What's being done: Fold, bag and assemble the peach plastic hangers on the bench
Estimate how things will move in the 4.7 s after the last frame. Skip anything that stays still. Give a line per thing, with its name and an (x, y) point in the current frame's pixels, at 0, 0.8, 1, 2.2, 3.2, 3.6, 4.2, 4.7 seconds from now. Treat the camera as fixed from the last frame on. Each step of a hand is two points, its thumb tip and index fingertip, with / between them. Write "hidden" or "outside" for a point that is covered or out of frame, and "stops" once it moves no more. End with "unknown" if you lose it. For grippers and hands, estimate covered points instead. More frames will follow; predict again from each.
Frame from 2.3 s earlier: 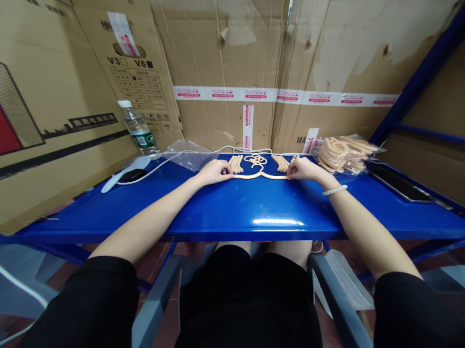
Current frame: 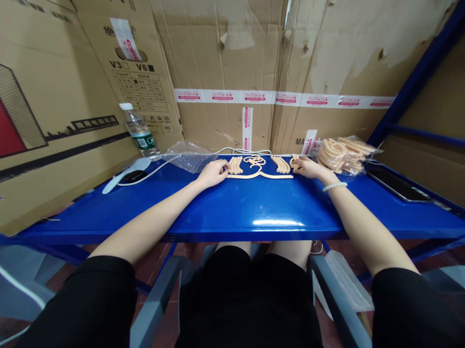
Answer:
peach plastic hanger hook: hidden hidden hidden hidden (256, 155) (255, 146) (262, 175) (259, 178)
peach plastic hanger arm: hidden hidden hidden hidden (230, 164) (224, 157) (251, 163) (233, 172)
left hand: (226, 171)/(229, 170) (224, 172)/(232, 170) (224, 171)/(232, 169) (225, 172)/(233, 170) (227, 171)/(232, 171) (228, 166)/(231, 167) (250, 180)/(249, 165) (253, 184)/(243, 181)
right hand: (294, 170)/(291, 163) (290, 174)/(288, 175) (289, 174)/(288, 175) (286, 165)/(284, 164) (250, 155)/(254, 155) (256, 157)/(260, 155) (256, 181)/(259, 176) (254, 180)/(257, 180)

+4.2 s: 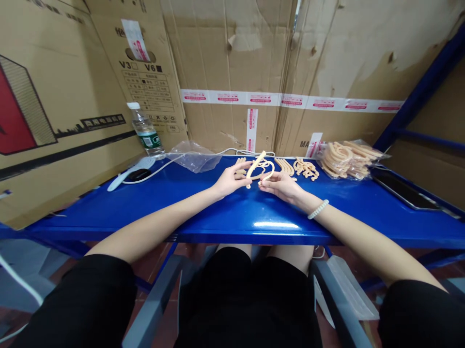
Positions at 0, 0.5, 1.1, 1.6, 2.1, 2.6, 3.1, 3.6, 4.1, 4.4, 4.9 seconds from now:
peach plastic hanger hook: (266, 178) (263, 181) (265, 181) (265, 176) (259, 172) (257, 168) (256, 169) (255, 170) (258, 179) (256, 180) (254, 167)
peach plastic hanger arm: (255, 165) (237, 173) (239, 180) (238, 172) stops
peach plastic hanger arm: hidden hidden hidden hidden (281, 164) (282, 163) (270, 160) (275, 158) (272, 166) (271, 168) (275, 169)
left hand: (253, 182)/(253, 167) (257, 186)/(247, 183) (258, 191)/(249, 190) (257, 186)/(250, 180) (258, 187)/(250, 180) (258, 186)/(250, 180) (258, 186)/(250, 178) (257, 187)/(249, 178) (257, 189)/(251, 180) (257, 189)/(251, 181) (258, 183)/(248, 177)
right hand: (260, 184)/(263, 179) (258, 183)/(261, 182) (255, 186)/(262, 183) (256, 185)/(261, 182) (278, 168)/(275, 168) (281, 168)/(278, 170) (280, 158)/(278, 160) (268, 177)/(269, 168) (259, 186)/(260, 177) (259, 188)/(260, 179) (256, 185)/(261, 179)

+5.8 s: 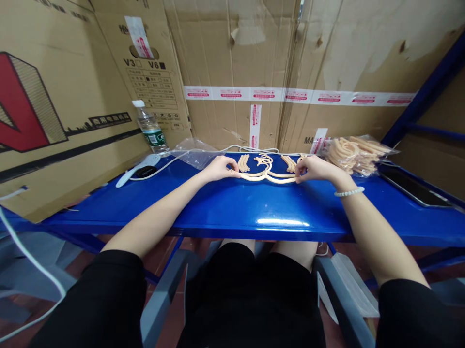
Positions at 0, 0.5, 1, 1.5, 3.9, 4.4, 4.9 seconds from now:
left hand: (242, 176)/(237, 173) (242, 178)/(238, 176) (247, 180)/(247, 180) (248, 192)/(250, 193) unknown

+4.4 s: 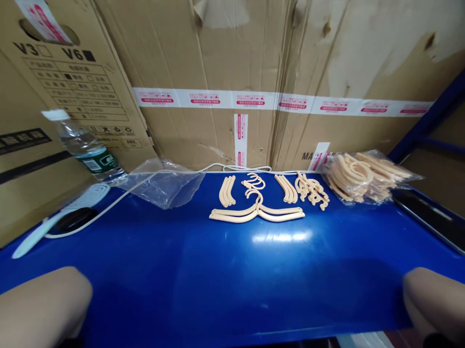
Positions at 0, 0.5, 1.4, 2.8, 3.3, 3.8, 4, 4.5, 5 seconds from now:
peach plastic hanger hook: (254, 176) (254, 176) (262, 162) (267, 216) (266, 218) (267, 219) (267, 219) (264, 226) (265, 229)
peach plastic hanger arm: (222, 192) (223, 191) (225, 189) (221, 227) (224, 223) (228, 220) (229, 217) (235, 221) (236, 224)

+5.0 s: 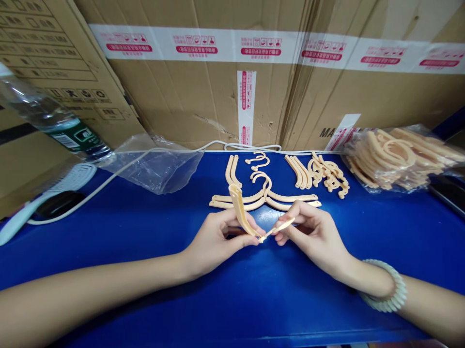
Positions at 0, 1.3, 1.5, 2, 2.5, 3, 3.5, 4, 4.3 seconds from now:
peach plastic hanger hook: (279, 226) (280, 215) (284, 213) (284, 216) (275, 216) (279, 213) (258, 208) (255, 193) (248, 197)
peach plastic hanger arm: (241, 213) (227, 216) (230, 214) (224, 218) (228, 230) (233, 208) (235, 202) (226, 192) (222, 196)
peach plastic hanger arm: (295, 170) (295, 170) (295, 170) (295, 170) (295, 170) (295, 170) (295, 170) (298, 166) (313, 162)
left hand: (262, 240)/(257, 231) (261, 232)/(256, 230) (262, 234)/(259, 232) (261, 236)/(254, 231) (264, 244)/(260, 242) (265, 236)/(255, 231) (271, 236)/(253, 214) (260, 219)/(249, 210) (259, 223)/(248, 208)
right hand: (275, 222)/(288, 227) (277, 217)/(289, 223) (266, 231)/(272, 228) (267, 233)/(267, 231) (261, 249)/(269, 236) (258, 237)/(271, 229) (270, 226)/(272, 211) (301, 186)/(295, 190) (315, 168)/(310, 166)

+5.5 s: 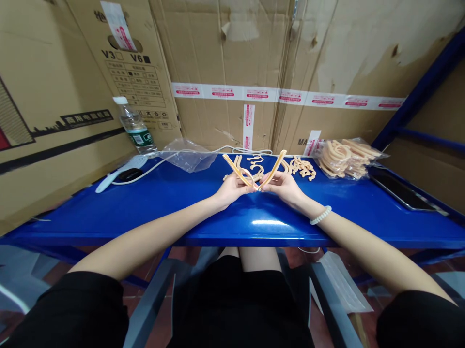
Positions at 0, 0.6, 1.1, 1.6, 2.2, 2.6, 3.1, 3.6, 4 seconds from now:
peach plastic hanger hook: (248, 178) (249, 178) (251, 179) (250, 176) (253, 172) (259, 150) (261, 172) stops
peach plastic hanger arm: (238, 171) (239, 171) (240, 171) (240, 170) (240, 171) (232, 163) (241, 183) (244, 188) (245, 186)
peach plastic hanger arm: (273, 170) (276, 171) (275, 173) (275, 173) (278, 170) (278, 170) (278, 189) stops
left hand: (260, 189)/(249, 177) (261, 191)/(250, 182) (261, 191)/(251, 182) (261, 190)/(251, 182) (262, 187)/(254, 183) (239, 164)/(235, 163) (236, 184)/(232, 183) (232, 185)/(230, 186) (232, 182)/(229, 184)
right hand: (261, 190)/(263, 180) (262, 189)/(264, 181) (262, 190)/(264, 182) (262, 190)/(264, 181) (260, 187)/(266, 181) (288, 170)/(290, 167) (292, 188)/(294, 186) stops

